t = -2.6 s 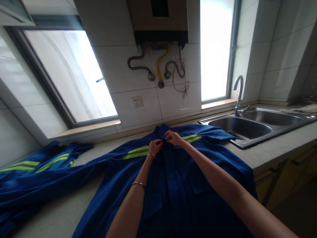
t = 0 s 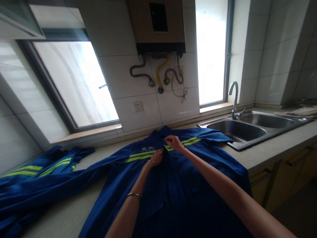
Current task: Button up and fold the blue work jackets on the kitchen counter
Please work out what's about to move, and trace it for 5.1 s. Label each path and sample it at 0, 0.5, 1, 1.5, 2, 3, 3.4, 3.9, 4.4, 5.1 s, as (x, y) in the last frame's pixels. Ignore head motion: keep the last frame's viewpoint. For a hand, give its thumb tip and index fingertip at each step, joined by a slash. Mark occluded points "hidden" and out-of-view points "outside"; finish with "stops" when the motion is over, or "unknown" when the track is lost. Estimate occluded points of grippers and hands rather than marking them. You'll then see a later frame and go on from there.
left hand: (163, 155)/(166, 152) (157, 160)/(164, 156) (166, 161)/(168, 158) (168, 163)/(169, 165) (166, 158)/(167, 161) (167, 159)/(169, 159) (167, 160)/(169, 159) (166, 158)/(167, 156) (168, 158)/(164, 153) (168, 158)/(162, 154)
right hand: (167, 142)/(164, 141) (172, 158)/(164, 161) (173, 154)/(170, 156) (172, 157)/(168, 157) (172, 156)/(169, 155) (171, 156)/(168, 156) (170, 157)/(168, 157) (170, 155)/(167, 154) (169, 155)/(168, 156) (170, 158)/(167, 156)

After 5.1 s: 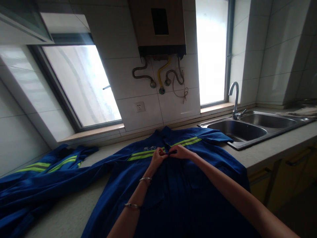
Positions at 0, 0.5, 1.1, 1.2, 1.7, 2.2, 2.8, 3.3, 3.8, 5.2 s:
left hand: (168, 156)/(163, 152) (168, 155)/(164, 151) (168, 155)/(162, 151) (169, 155)/(162, 151) (170, 154)/(165, 152) (164, 156)/(163, 152) (165, 153)/(162, 148) (161, 153)/(162, 152) (162, 157)/(163, 160) (173, 176)/(175, 178)
right hand: (171, 156)/(168, 154) (171, 156)/(169, 154) (171, 156)/(169, 155) (171, 156)/(169, 156) (171, 154)/(169, 154) (172, 150)/(170, 147) (170, 151)/(171, 146) (171, 147)/(171, 146) (171, 164)/(163, 169) (178, 169)/(172, 167)

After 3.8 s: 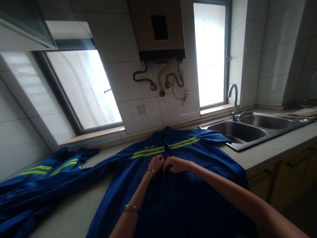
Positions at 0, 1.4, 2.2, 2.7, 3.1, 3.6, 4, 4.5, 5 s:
left hand: (162, 160)/(164, 162) (173, 178)/(175, 180) (172, 176)/(173, 174) (171, 175)/(173, 173) (171, 175)/(173, 173) (173, 176)/(168, 170) stops
right hand: (172, 166)/(164, 171) (178, 171)/(173, 169) (174, 176)/(172, 170) (175, 176)/(172, 170) (174, 176)/(172, 170) (174, 177)/(171, 169) (177, 174)/(170, 171) (173, 172)/(170, 168) (178, 179)/(174, 172)

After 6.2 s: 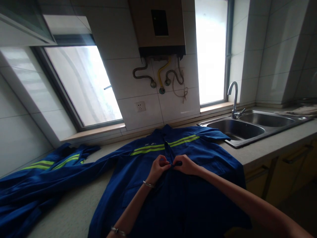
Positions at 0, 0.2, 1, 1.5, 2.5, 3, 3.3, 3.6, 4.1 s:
left hand: (172, 166)/(166, 161) (172, 166)/(167, 162) (169, 169)/(168, 170) (171, 192)/(168, 193) (175, 200)/(177, 199) (170, 199)/(177, 196) (174, 200)/(179, 191) (179, 205)/(183, 195) (180, 200)/(184, 193)
right hand: (175, 169)/(173, 166) (175, 169)/(172, 168) (175, 167)/(173, 167) (176, 166)/(174, 166) (177, 169)/(172, 169) (185, 188)/(172, 190) (192, 186)/(184, 192) (193, 188)/(186, 195) (190, 188)/(187, 191)

